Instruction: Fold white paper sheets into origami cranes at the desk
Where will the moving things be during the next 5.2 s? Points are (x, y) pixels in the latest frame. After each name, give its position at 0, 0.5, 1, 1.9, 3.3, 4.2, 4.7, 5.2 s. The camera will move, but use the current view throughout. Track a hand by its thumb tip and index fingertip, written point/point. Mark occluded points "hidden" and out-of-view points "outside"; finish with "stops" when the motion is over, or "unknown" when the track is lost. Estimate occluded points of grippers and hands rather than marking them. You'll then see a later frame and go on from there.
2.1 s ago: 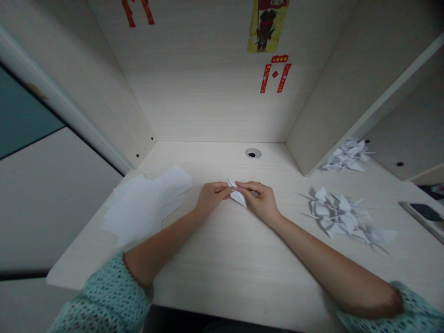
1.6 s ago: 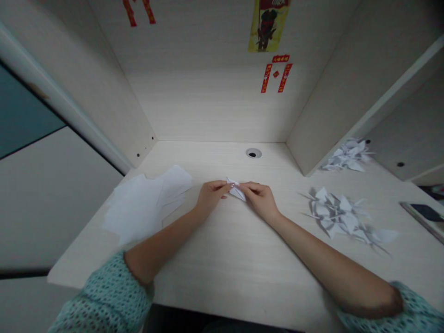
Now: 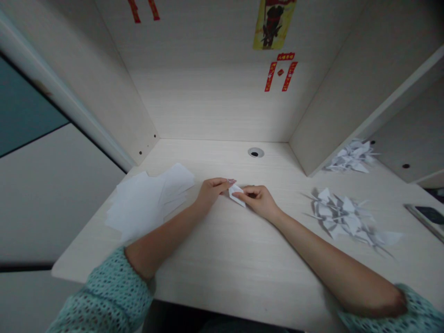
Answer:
partly folded white paper crane: (237, 193) (235, 194) (235, 194) (233, 184) (231, 181) stops
left hand: (233, 182)/(234, 186) (232, 181)/(229, 191) (222, 172)/(229, 181) (231, 180)/(234, 188) (227, 178)/(230, 181) (228, 179)/(228, 172) (235, 182)/(231, 168) (238, 187)/(234, 175)
right hand: (235, 195)/(241, 204) (234, 196)/(239, 205) (234, 195)/(238, 204) (238, 193)/(234, 178) (243, 194)/(229, 191) (238, 194)/(235, 190) (240, 190)/(239, 189) (240, 189)/(241, 189)

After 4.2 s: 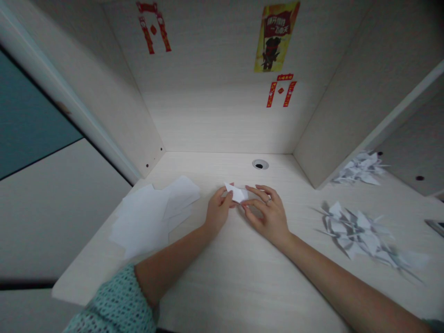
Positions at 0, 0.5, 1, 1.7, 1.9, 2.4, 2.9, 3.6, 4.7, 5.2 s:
partly folded white paper crane: (237, 194) (239, 191) (239, 194) (241, 199) (242, 199) (239, 189) (241, 190) (244, 192) (246, 194) (247, 195)
left hand: (234, 192)/(234, 184) (242, 196)/(237, 180) (245, 201)/(240, 187) (250, 207)/(247, 196) (250, 208)/(249, 198) (237, 192)/(239, 187) (237, 194)/(238, 185) (238, 198)/(236, 186) (240, 201)/(239, 189) (243, 204)/(243, 191)
right hand: (246, 208)/(242, 204) (247, 203)/(246, 203) (247, 203)/(248, 203) (255, 201)/(252, 200) (255, 199)/(256, 201) (254, 197)/(253, 195) (251, 200)/(255, 191) (249, 201)/(249, 190) stops

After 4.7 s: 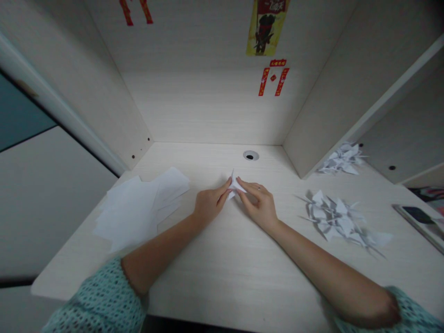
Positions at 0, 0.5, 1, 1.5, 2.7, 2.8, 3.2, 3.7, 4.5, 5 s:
left hand: (229, 192)/(229, 180) (231, 195)/(232, 182) (234, 198)/(236, 183) (228, 192)/(226, 174) (228, 192)/(232, 183) (229, 194)/(232, 183) (228, 196)/(233, 187) (235, 196)/(237, 183) (231, 193)/(236, 186) (231, 192)/(235, 189)

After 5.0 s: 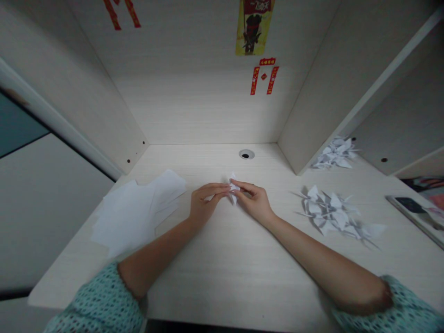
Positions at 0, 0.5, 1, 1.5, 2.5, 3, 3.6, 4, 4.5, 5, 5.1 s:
partly folded white paper crane: (233, 188) (233, 187) (231, 190) (231, 191) (231, 189) (232, 190) (231, 194) (228, 192) (230, 196) stops
left hand: (227, 192)/(230, 189) (235, 198)/(233, 201) (231, 197)/(234, 198) (233, 197)/(233, 198) (230, 190)/(229, 199) (231, 191)/(229, 200) (231, 192)/(227, 201) (226, 189)/(225, 194) (228, 190)/(229, 193) (224, 185)/(226, 190) (223, 185)/(226, 191)
right hand: (232, 191)/(231, 181) (233, 191)/(231, 183) (232, 194)/(227, 187) (233, 198)/(224, 192) (234, 188)/(234, 182) (235, 188)/(232, 183) (233, 190)/(229, 186) (231, 192)/(228, 189) (227, 197)/(232, 203) (226, 198)/(236, 207) (226, 199)/(237, 208)

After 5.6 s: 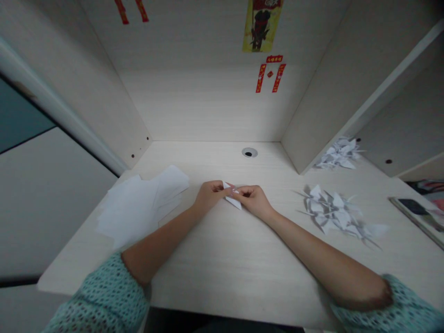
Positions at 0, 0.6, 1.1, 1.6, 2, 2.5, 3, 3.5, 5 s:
partly folded white paper crane: (232, 195) (232, 197) (230, 195) (228, 192) (223, 190) (221, 189) (220, 187) (227, 192) (229, 187)
left hand: (234, 189)/(233, 190) (230, 182)/(228, 190) (226, 177)/(228, 185) (222, 176)/(225, 182) (216, 172)/(221, 180) (213, 171)/(218, 180) (210, 170)/(216, 179) (222, 178)/(223, 188) (227, 180)/(226, 189)
right hand: (229, 194)/(234, 202) (228, 195)/(238, 203) (228, 193)/(236, 202) (228, 190)/(238, 202) (227, 194)/(235, 205) (229, 196)/(234, 205) (235, 192)/(237, 204) (225, 200)/(231, 206) (233, 189)/(234, 188)

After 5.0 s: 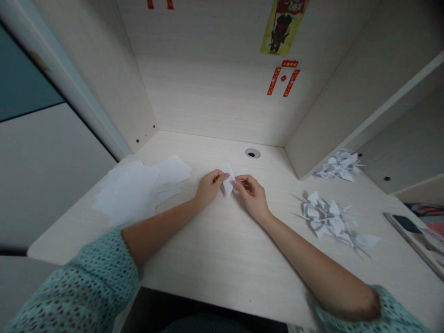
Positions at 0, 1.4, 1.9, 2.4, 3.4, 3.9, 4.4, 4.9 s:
partly folded white paper crane: (230, 181) (235, 179) (236, 178) (239, 177) stops
left hand: (229, 175)/(226, 184) (231, 181)/(234, 175) (233, 183)/(234, 178) (234, 181)/(235, 179) (232, 178)/(232, 175) (234, 181)/(231, 169) stops
right hand: (234, 184)/(234, 183) (236, 185)/(236, 176) (238, 182)/(237, 179) (240, 180)/(239, 180) (243, 179)/(241, 178) (242, 179)/(240, 178) (240, 180)/(239, 179) (240, 180)/(240, 175)

